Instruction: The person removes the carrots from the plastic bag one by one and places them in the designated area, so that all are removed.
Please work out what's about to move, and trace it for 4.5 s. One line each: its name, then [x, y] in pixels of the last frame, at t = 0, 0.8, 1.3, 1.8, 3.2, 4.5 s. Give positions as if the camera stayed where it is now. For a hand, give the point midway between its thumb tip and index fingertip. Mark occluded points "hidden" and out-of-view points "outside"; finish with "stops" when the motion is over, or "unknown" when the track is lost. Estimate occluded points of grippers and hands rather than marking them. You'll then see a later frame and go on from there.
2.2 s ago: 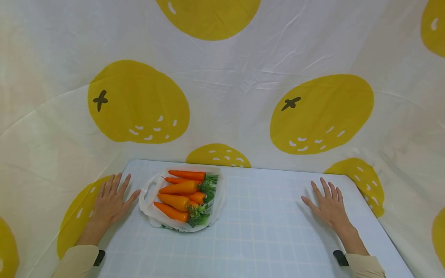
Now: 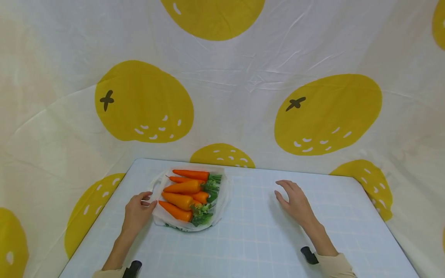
right hand: [276, 190] [255, 188] [242, 188] [231, 184] [185, 182] [191, 184]

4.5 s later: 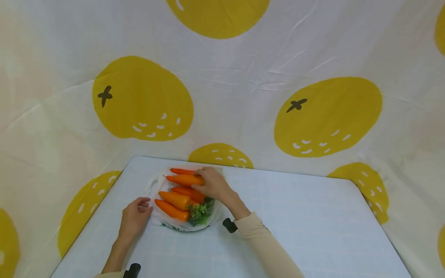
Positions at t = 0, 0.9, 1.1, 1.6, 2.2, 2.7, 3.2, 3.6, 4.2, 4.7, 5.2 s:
light orange carrot with leafy top: [191, 180] [225, 177] [233, 178] [247, 181] [262, 184] [265, 191] [262, 193] [258, 194] [248, 192] [242, 192] [240, 192]
left hand: [147, 207] [148, 216] stops
right hand: [190, 183] [223, 182] [231, 183] [246, 185] [260, 187] [265, 193] [262, 196] [258, 195] [248, 193] [243, 193] [240, 192]

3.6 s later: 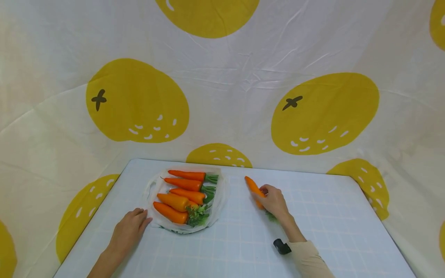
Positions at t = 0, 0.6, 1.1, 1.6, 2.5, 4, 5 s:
light orange carrot with leafy top: [257, 194] [246, 192] [241, 192] stops
left hand: [146, 220] [146, 220] [145, 220] [146, 220] [146, 220] [153, 225] [152, 225]
right hand: [257, 195] [246, 192] [241, 193] [238, 192] [236, 183] [173, 197] [172, 205]

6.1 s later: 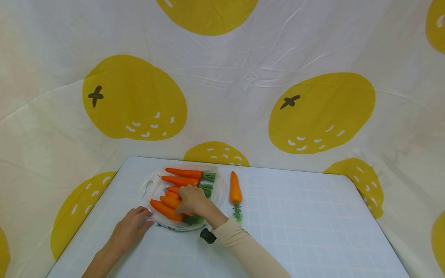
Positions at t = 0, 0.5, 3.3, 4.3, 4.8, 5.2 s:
light orange carrot with leafy top: [177, 205] [185, 199] [252, 188] [247, 191] stops
right hand: [175, 210] [182, 203] [252, 187] [247, 190] [250, 184] [240, 178]

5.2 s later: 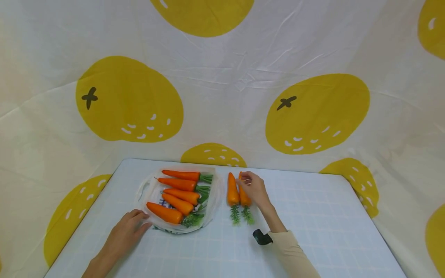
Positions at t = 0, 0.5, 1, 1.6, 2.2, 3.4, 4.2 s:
deep orange carrot with leafy top: [168, 214] [168, 214] [168, 214] [168, 214] [166, 214] [165, 205] [185, 181]
left hand: [147, 225] [141, 215] [143, 216] [142, 217] [142, 216] stops
right hand: [238, 180] [214, 182] [196, 188] [173, 200] [158, 210] [159, 205] [182, 175]

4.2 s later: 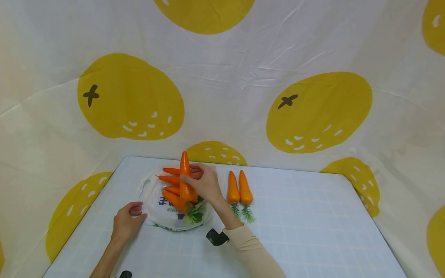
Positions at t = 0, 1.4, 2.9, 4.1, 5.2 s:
deep orange carrot with leafy top: [186, 179] [238, 177] [261, 191] [256, 191] [257, 192]
right hand: [182, 173] [239, 171] [262, 184] [256, 186] [249, 178]

